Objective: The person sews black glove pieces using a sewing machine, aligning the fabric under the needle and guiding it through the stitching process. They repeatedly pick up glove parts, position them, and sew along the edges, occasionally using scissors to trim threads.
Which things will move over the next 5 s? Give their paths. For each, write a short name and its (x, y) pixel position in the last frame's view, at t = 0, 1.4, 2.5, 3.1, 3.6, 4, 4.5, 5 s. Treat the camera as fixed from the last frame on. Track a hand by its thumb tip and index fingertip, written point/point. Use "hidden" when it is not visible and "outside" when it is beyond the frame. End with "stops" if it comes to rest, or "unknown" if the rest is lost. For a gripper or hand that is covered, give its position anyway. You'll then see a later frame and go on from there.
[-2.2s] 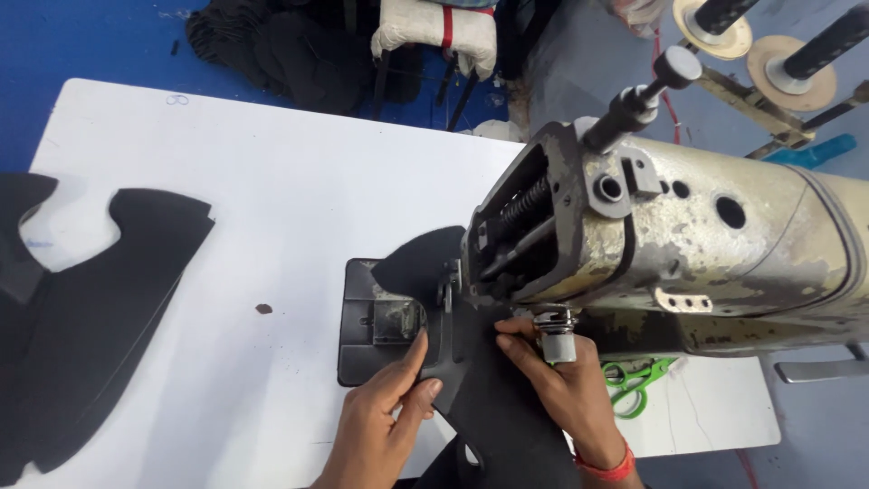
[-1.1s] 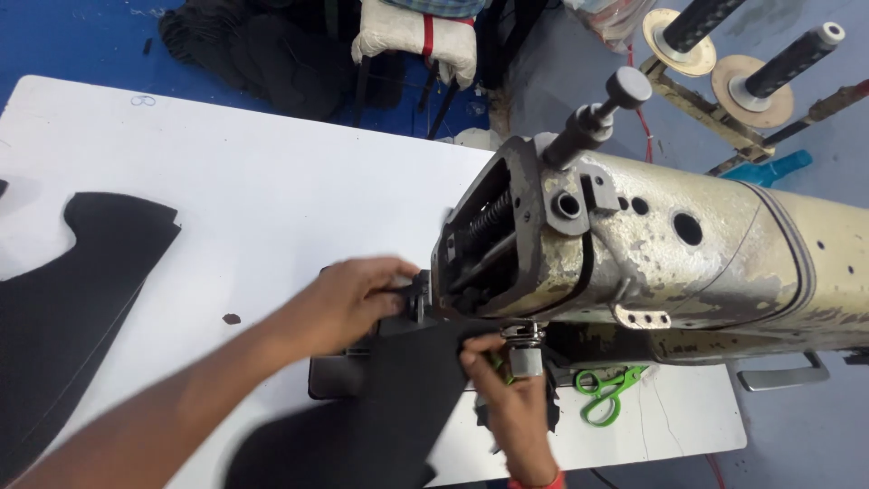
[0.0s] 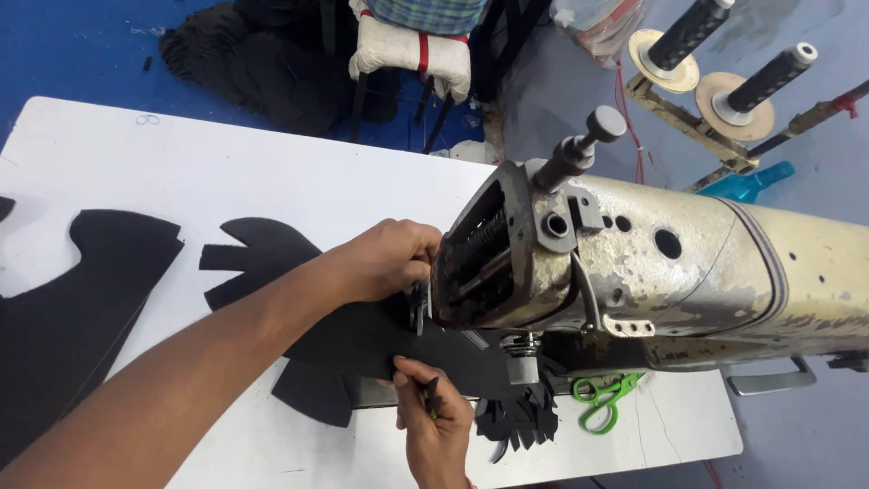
black fabric panel: (353, 340) (479, 398) (466, 372) (384, 299) (401, 284) (422, 273) (386, 304) (386, 304)
small green thread snips: (430, 395) (547, 348) hidden (470, 368) (456, 436) (502, 443) (550, 449) hidden
left hand: (432, 273)/(432, 273) (408, 325)/(399, 328) (433, 255)/(408, 232) (391, 328)/(355, 296) (394, 305)/(352, 287) (398, 287)/(360, 269) (258, 401)/(254, 394) (296, 419)/(292, 396)
right hand: (401, 379)/(397, 363) (539, 352)/(538, 343) (538, 302)/(534, 285) (435, 355)/(450, 351) (417, 434)/(422, 426) outside (524, 441)/(522, 430) (546, 376)/(538, 344)

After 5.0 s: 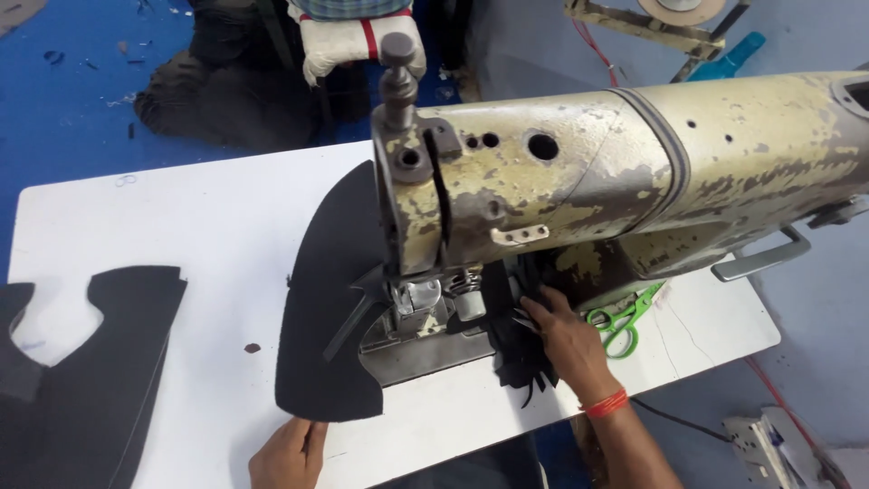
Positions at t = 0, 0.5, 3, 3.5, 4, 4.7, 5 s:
black fabric panel: (88, 394) (88, 394) (357, 406) (399, 452) (392, 448) (364, 470) (368, 476)
grey arrow-shaped patch: hidden hidden hidden (493, 415) (454, 408) (422, 413) (424, 423)
small green thread snips: hidden hidden hidden (550, 455) (509, 449) (574, 427) (484, 390)
left hand: (320, 423)/(312, 403) (318, 420)/(312, 417) (424, 438)/(423, 399) (423, 446)/(428, 400) (420, 449)/(431, 400) (387, 434)/(394, 396) (402, 430)/(418, 394)
right hand: (544, 329)/(529, 299) (576, 309)/(580, 292) unknown

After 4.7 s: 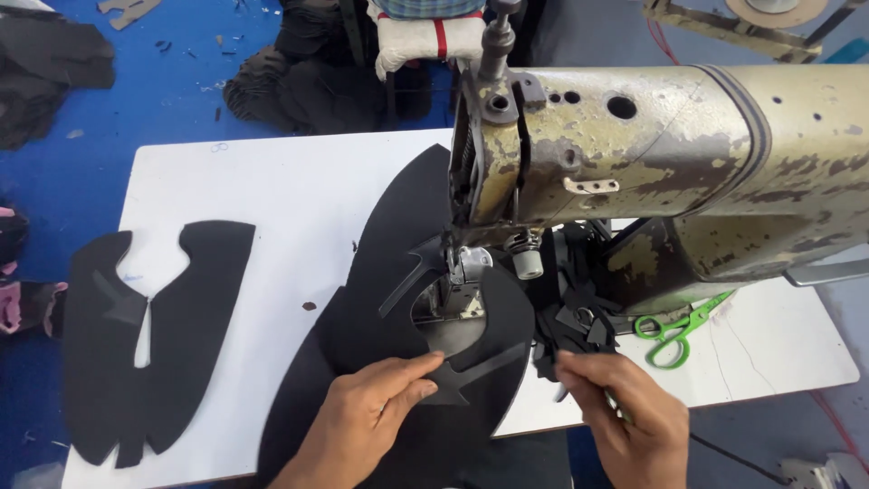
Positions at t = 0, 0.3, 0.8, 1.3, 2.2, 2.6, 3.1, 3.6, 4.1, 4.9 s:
black fabric panel: (407, 414) (412, 419) (397, 367) (384, 344) (390, 340) (412, 319) (443, 322) (445, 344) (461, 352) (460, 354)
grey arrow-shaped patch: (464, 375) (466, 382) (446, 318) (429, 295) (433, 290) (422, 280) (438, 287) (440, 289) (447, 291) (444, 270)
small green thread snips: (614, 405) (527, 359) (506, 300) hidden hidden hidden (473, 303) (481, 309) (507, 341) (475, 343)
left hand: (429, 389)/(439, 355) (445, 386)/(462, 355) (438, 311)/(433, 291) (420, 284)/(418, 266) (418, 279)/(411, 258) (411, 251)/(408, 226) (439, 239)/(443, 219) (407, 320)/(380, 273) (445, 316)/(435, 288) (443, 320)/(433, 283)
right hand: (568, 371)/(572, 355) (499, 366)/(493, 338) (477, 321)/(489, 302) (463, 296)/(460, 273) (470, 294)/(460, 273) (450, 303)/(452, 279) (435, 295)/(454, 315) (447, 298)/(460, 314) (475, 336)/(480, 309) (467, 340)/(451, 285)

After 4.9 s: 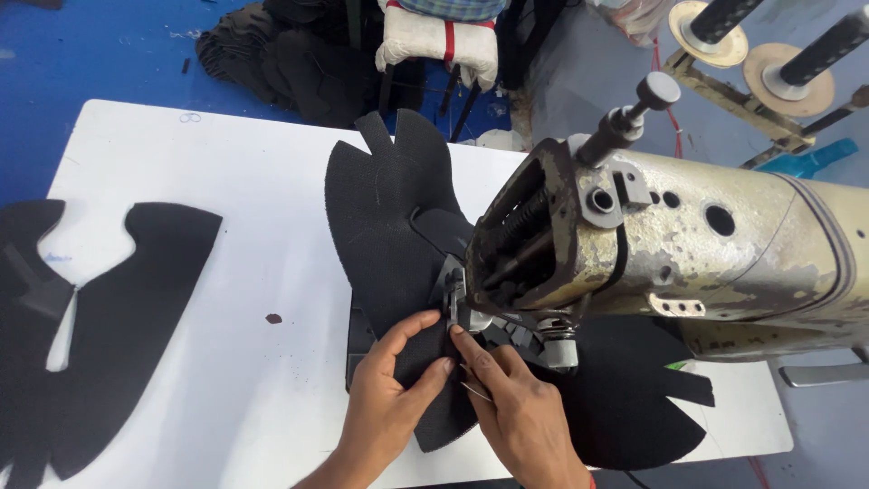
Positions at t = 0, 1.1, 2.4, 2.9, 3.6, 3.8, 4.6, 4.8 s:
black fabric panel: (462, 401) (456, 387) (463, 356) (447, 350) (355, 375) (387, 395) (421, 404) (402, 410)
grey arrow-shaped patch: (452, 306) (446, 308) (446, 257) (440, 246) (389, 320) (387, 347) (405, 365) (402, 367)
small green thread snips: (478, 390) (489, 377) (509, 332) (510, 325) (524, 352) (523, 345) (471, 365) (456, 370)
left hand: (447, 363)/(438, 318) (443, 353)/(431, 311) (432, 327)/(427, 261) (419, 318)/(417, 247) (396, 309)/(388, 295) (402, 340)/(386, 329) (375, 358)/(400, 332) (375, 405)/(379, 352)
right hand: (468, 383)/(460, 324) (476, 371)/(462, 332) (483, 330)/(482, 314) (501, 333)/(478, 311) (495, 333)/(507, 324) (488, 335)/(495, 345) (519, 342)/(502, 319) (529, 368)/(511, 347)

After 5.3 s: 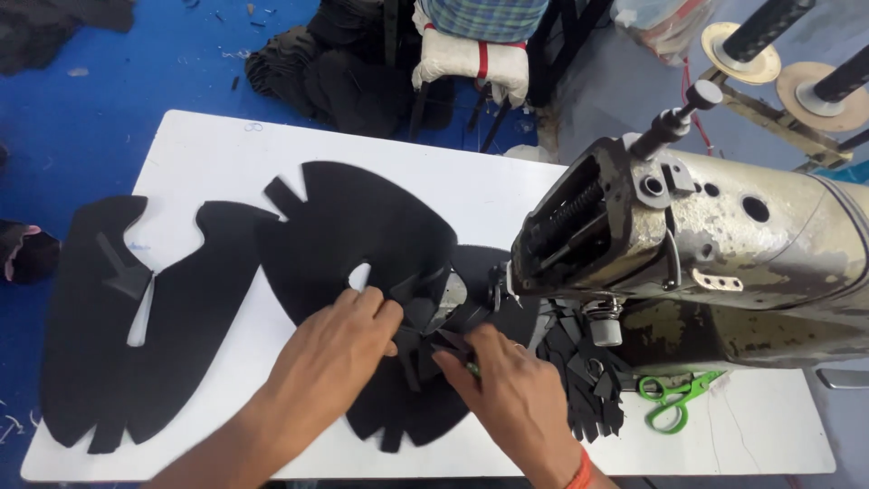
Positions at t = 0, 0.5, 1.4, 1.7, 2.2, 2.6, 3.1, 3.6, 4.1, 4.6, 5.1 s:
black fabric panel: (360, 238) (366, 234) (422, 187) stops
black fabric panel: (428, 380) (431, 377) (450, 361) (491, 378) (489, 379) (492, 372) (494, 362) (493, 356) (439, 382) (436, 344) (434, 324)
grey arrow-shaped patch: (448, 333) (452, 327) (457, 362) (479, 369) (477, 366) (479, 363) (476, 343) (472, 320) (460, 311) hidden hidden
small green thread snips: (464, 360) (458, 357) (543, 392) (551, 351) (545, 352) (561, 356) (557, 357) (554, 358) (550, 359) (490, 394) (480, 388)
left hand: (387, 350)/(381, 333) (373, 347)/(380, 339) (454, 342)/(447, 318) (472, 371)/(463, 344) (468, 381)/(456, 341) (472, 387)/(463, 333) (467, 363)/(460, 313) (466, 327)/(459, 281) (463, 295)/(473, 269) (477, 264)/(484, 239) (480, 263)/(492, 231)
right hand: (445, 354)/(481, 344) (437, 349)/(474, 343) (512, 383)/(541, 335) (518, 357)/(521, 329) (503, 361)/(520, 323) (528, 350)/(529, 320) (528, 331)/(538, 326) (539, 315)/(534, 306) (519, 350)/(521, 342) (464, 381)/(461, 370) (450, 366)/(447, 352)

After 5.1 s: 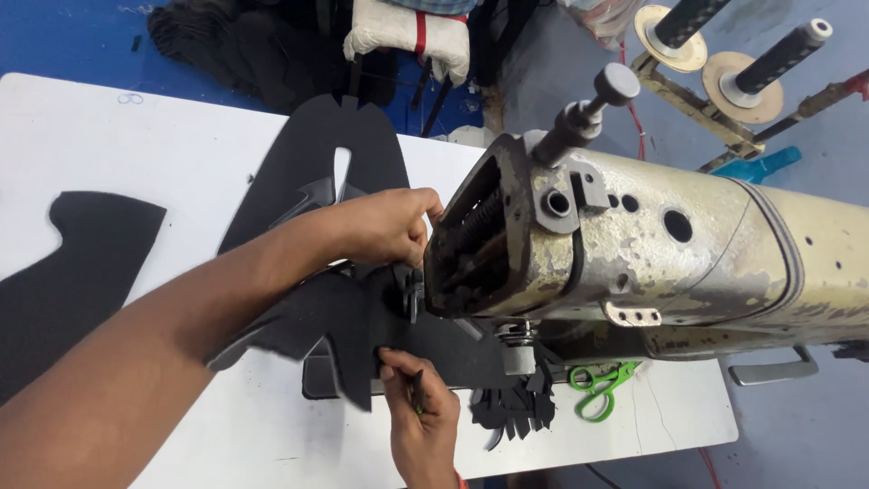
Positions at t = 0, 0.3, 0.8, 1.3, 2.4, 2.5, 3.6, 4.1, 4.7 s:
black fabric panel: (367, 326) (358, 318) (442, 350) (439, 327) (447, 320) (448, 319) (382, 271) (376, 269) (379, 249)
grey arrow-shaped patch: hidden hidden (418, 295) (405, 287) (401, 247) (402, 247) hidden (372, 336) (372, 320)
small green thread snips: (417, 394) (406, 397) hidden hidden hidden hidden hidden (463, 333) (473, 366)
left hand: (419, 258)/(434, 222) (433, 264)/(436, 232) (408, 309)/(413, 287) (406, 321)/(396, 319) (405, 282)/(395, 288) (404, 281)/(394, 287) (388, 280)/(360, 258) (371, 304)/(338, 272) (379, 288)/(333, 287)
right hand: (385, 371)/(382, 357) (381, 370)/(379, 350) (512, 343)/(514, 330) (501, 346)/(507, 317) (553, 317)/(542, 313) (553, 315)/(541, 309) (499, 340)/(498, 330) (426, 317)/(438, 318) (442, 346)/(448, 343)

